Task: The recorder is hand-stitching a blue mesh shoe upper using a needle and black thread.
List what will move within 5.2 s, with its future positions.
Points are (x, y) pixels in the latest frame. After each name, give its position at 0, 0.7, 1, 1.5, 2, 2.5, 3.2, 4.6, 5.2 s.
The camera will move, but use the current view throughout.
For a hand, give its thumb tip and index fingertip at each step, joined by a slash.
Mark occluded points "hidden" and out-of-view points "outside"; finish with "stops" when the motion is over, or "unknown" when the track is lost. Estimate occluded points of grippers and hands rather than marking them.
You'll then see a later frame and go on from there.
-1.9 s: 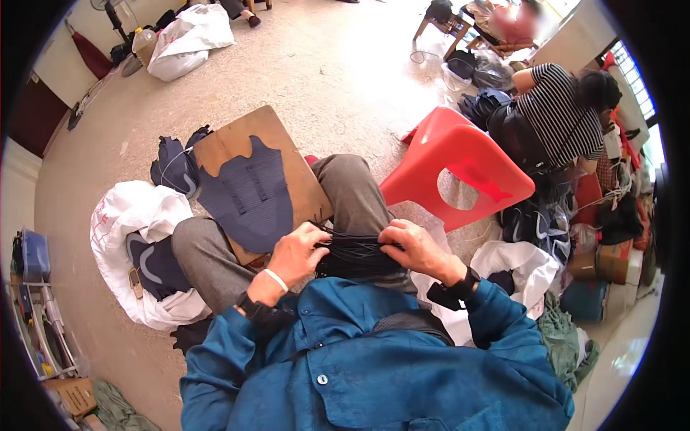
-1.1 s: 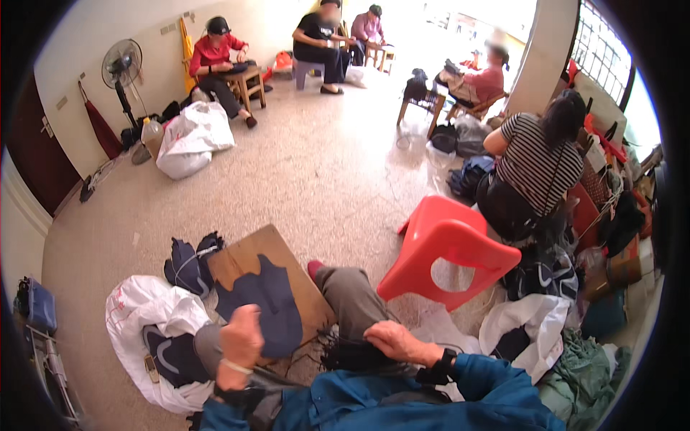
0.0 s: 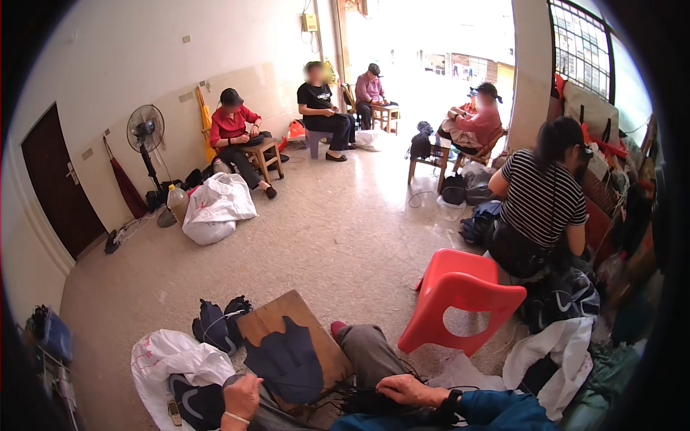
single black cord: hidden hidden hidden (337, 389) (360, 374) (371, 364) (396, 357) (330, 338) (337, 340)
bundle of black cords: (369, 401) (387, 409) (371, 402) (372, 403) (381, 401) stops
left hand: (261, 379)/(255, 385) (379, 391)/(371, 392) (310, 383)/(306, 388) (340, 378)/(345, 388) (322, 403)/(327, 409) (299, 405)/(303, 409) (295, 402)/(299, 407) (259, 343)/(271, 339) (276, 357)/(275, 349)
right hand: (381, 393)/(379, 389) (385, 392)/(380, 388) (383, 392)/(378, 389) (346, 377)/(341, 377) (385, 331)/(383, 336) (434, 296)/(433, 301) (463, 286)/(461, 287) (378, 354)/(378, 352) (372, 358)/(371, 356)

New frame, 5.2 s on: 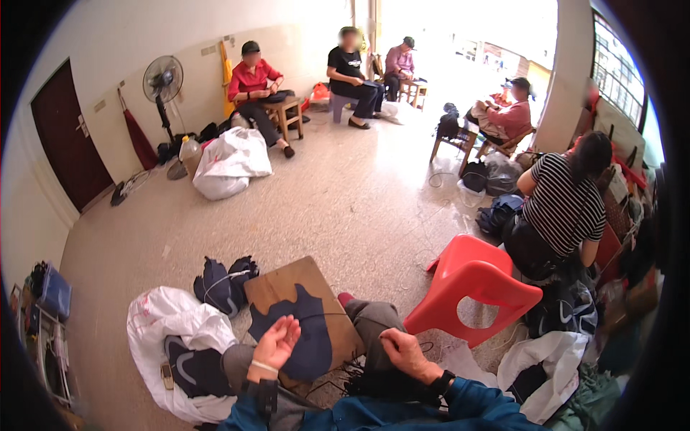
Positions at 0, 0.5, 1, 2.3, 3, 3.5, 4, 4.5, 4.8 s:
single black cord: (350, 316) (365, 315) (368, 315) (374, 318) stops
left hand: (283, 327)/(282, 319) (322, 363)/(321, 349) (331, 369)/(332, 353) (310, 352)/(318, 352) (317, 355)/(323, 353) (319, 357)/(325, 355) stops
right hand: (385, 340)/(383, 337) (334, 361)/(331, 355) (337, 368)/(337, 366) (334, 357)/(333, 356) stops

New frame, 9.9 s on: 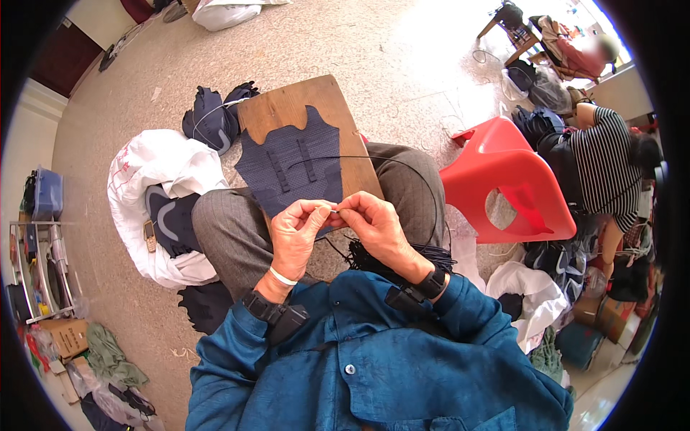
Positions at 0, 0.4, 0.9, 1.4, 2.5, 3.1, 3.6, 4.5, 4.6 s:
single black cord: (413, 172) (415, 172) (414, 171) (389, 157) (434, 180) (439, 196) stops
small metal needle: (334, 209) (334, 210) (324, 191) (367, 170) (442, 205) (458, 222) stops
wooden stool: (304, 150) (304, 150) (304, 150) (305, 142) (310, 137) stops
left hand: (324, 207)/(330, 206) (325, 208)/(330, 207) (299, 188)/(293, 177) (270, 161)/(279, 169) (315, 248)/(316, 249) (317, 250)/(312, 252) (298, 243)/(295, 246) (356, 254)/(356, 255) (354, 253)/(355, 255)
right hand: (341, 211)/(339, 211) (337, 212)/(336, 211) (338, 196)/(339, 197) (375, 179)/(375, 180) (445, 207)/(445, 199) (457, 223)/(457, 219) stops

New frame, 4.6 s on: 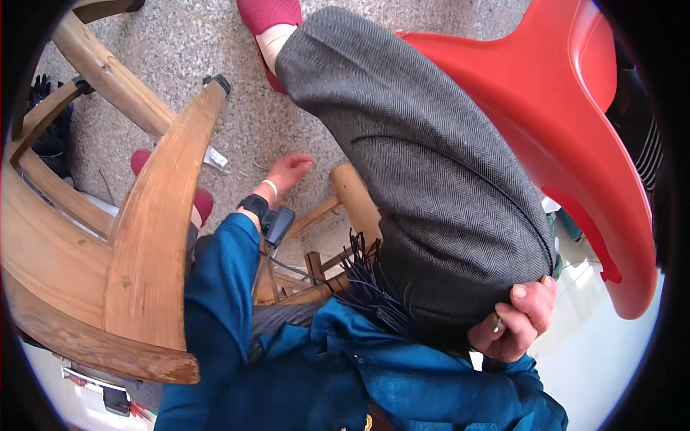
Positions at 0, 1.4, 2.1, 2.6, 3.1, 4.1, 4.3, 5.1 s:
single black cord: (474, 175) (472, 178) (481, 186) (474, 184) (469, 231) (439, 341) (458, 325) (359, 268)
small metal needle: (498, 324) (489, 322) (485, 328) (483, 328) (475, 323) (392, 392) (365, 424) (307, 366)
white paper scrap: (216, 158) (216, 158) (202, 163) (224, 175) (252, 168) (240, 139) stops
left hand: (309, 165)/(310, 161) (241, 170)/(238, 173) (207, 163)/(204, 159) (226, 172)/(227, 169) (254, 169)/(256, 166) (275, 229)/(278, 220) (361, 402)/(361, 369) (299, 367)/(305, 357)
right hand: (496, 311)/(498, 309) (489, 312)/(495, 308) (478, 317)/(488, 313) (480, 317)/(488, 314) (479, 312)/(484, 313) (412, 373)/(424, 384) (392, 414)/(406, 419) (394, 135)/(389, 125)

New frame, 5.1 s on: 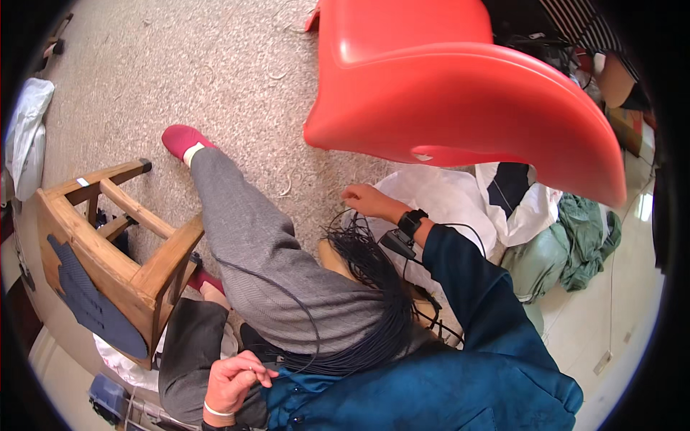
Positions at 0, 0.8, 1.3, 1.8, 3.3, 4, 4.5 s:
single black cord: (296, 302) (284, 314) (285, 310) (334, 298) hidden hidden hidden
small metal needle: (262, 375) (272, 366) (279, 360) (278, 348) hidden hidden hidden
white plastic bag: (437, 215) (459, 227) (467, 238) (440, 303) (440, 303) hidden hidden
left hand: (254, 374)/(261, 368) (267, 368)/(272, 366) (271, 359)/(276, 357) (281, 364)/(281, 355) (213, 348)/(210, 346) (251, 310)/(251, 306) (308, 312)/(309, 306)
right hand: (345, 200)/(342, 194) (432, 256)/(432, 254) (489, 266)/(488, 263) (348, 220)/(340, 214) (278, 253)/(245, 249) (286, 238)/(261, 224) (273, 237)/(252, 226)

